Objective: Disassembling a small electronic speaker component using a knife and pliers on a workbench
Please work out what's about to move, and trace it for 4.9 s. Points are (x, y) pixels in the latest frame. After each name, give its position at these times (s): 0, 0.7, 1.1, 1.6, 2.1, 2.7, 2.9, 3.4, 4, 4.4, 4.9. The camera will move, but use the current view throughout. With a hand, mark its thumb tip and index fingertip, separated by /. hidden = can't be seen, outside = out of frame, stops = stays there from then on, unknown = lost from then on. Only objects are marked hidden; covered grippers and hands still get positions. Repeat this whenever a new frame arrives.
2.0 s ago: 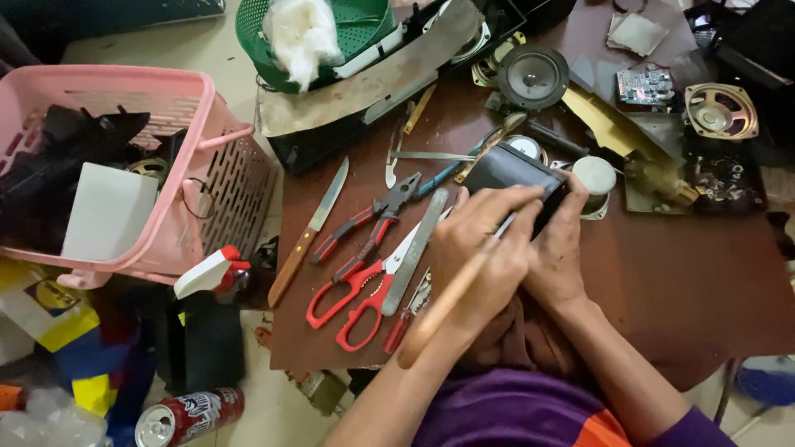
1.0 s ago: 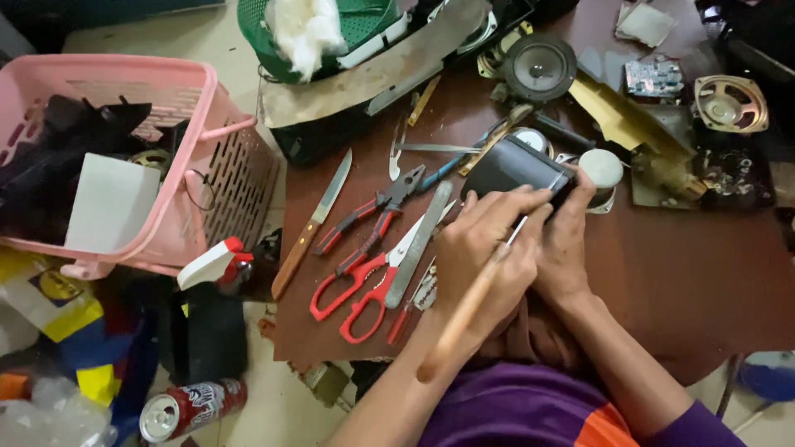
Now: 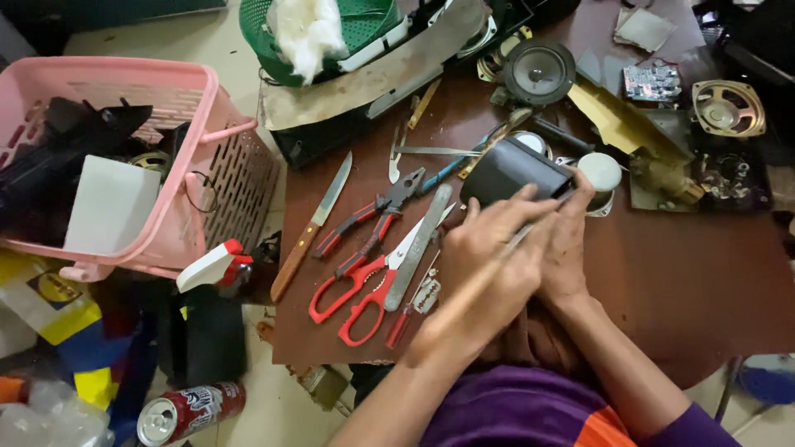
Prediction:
wooden-handled knife: (482, 281) (422, 221) (414, 265) (417, 263) (430, 274) (414, 260) (423, 262) (425, 257) (418, 254) (408, 251) (423, 261)
black cylindrical speaker casing: (515, 178) (516, 211) (538, 208) (539, 210) (539, 207) (535, 210) (537, 207) (537, 209) (540, 207) (538, 211) (529, 207)
left hand: (553, 219)/(557, 209) (488, 172)/(490, 163) (487, 199)/(486, 186) (492, 206)/(494, 197) (497, 213)/(496, 199) (485, 202)/(485, 191) (487, 204)/(489, 194) (488, 201)/(489, 194) (491, 202)/(497, 192) (466, 194)/(466, 183) (481, 211)/(482, 201)
right hand: (507, 220)/(564, 167) (528, 235)/(551, 210) (513, 223)/(579, 170) (508, 225)/(584, 179) (508, 224)/(581, 178) (509, 224)/(582, 176) (507, 225)/(581, 176) (508, 226)/(581, 178) (510, 225)/(584, 176) (524, 232)/(596, 182) (531, 233)/(561, 162)

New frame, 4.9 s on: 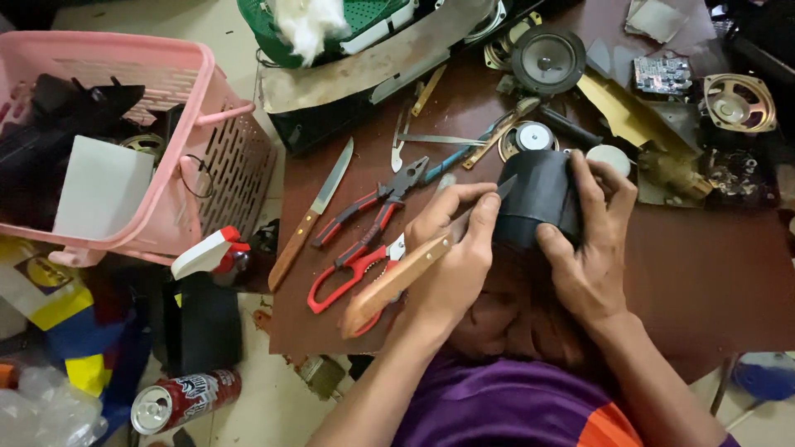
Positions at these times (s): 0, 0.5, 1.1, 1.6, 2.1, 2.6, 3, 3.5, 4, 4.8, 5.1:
wooden-handled knife: (429, 253) (453, 251) (471, 251) (463, 237) (471, 244) (478, 247) (443, 248) (439, 219) (442, 241) (444, 251) (458, 260)
black cylindrical speaker casing: (538, 200) (544, 199) (533, 190) (534, 189) (535, 189) (535, 188) (532, 188) (534, 202) (535, 183) (533, 177) (532, 176)
left hand: (490, 203)/(491, 193) (505, 178)/(508, 165) (520, 173)/(526, 163) (511, 163)/(511, 159) (508, 165)/(511, 162) (534, 180)/(531, 175) (497, 172)/(500, 170) (476, 170)/(482, 167) (490, 178)/(492, 160) (502, 191)/(502, 179) (507, 192)/(511, 185)
right hand: (539, 226)/(573, 154) (516, 219)/(586, 156) (510, 189)/(554, 150) (487, 208)/(562, 152) (492, 203)/(560, 152) (518, 189)/(558, 152) (501, 221)/(545, 138) (551, 224)/(545, 154) (495, 213)/(570, 126) (506, 205)/(554, 129) (505, 202)/(555, 130)

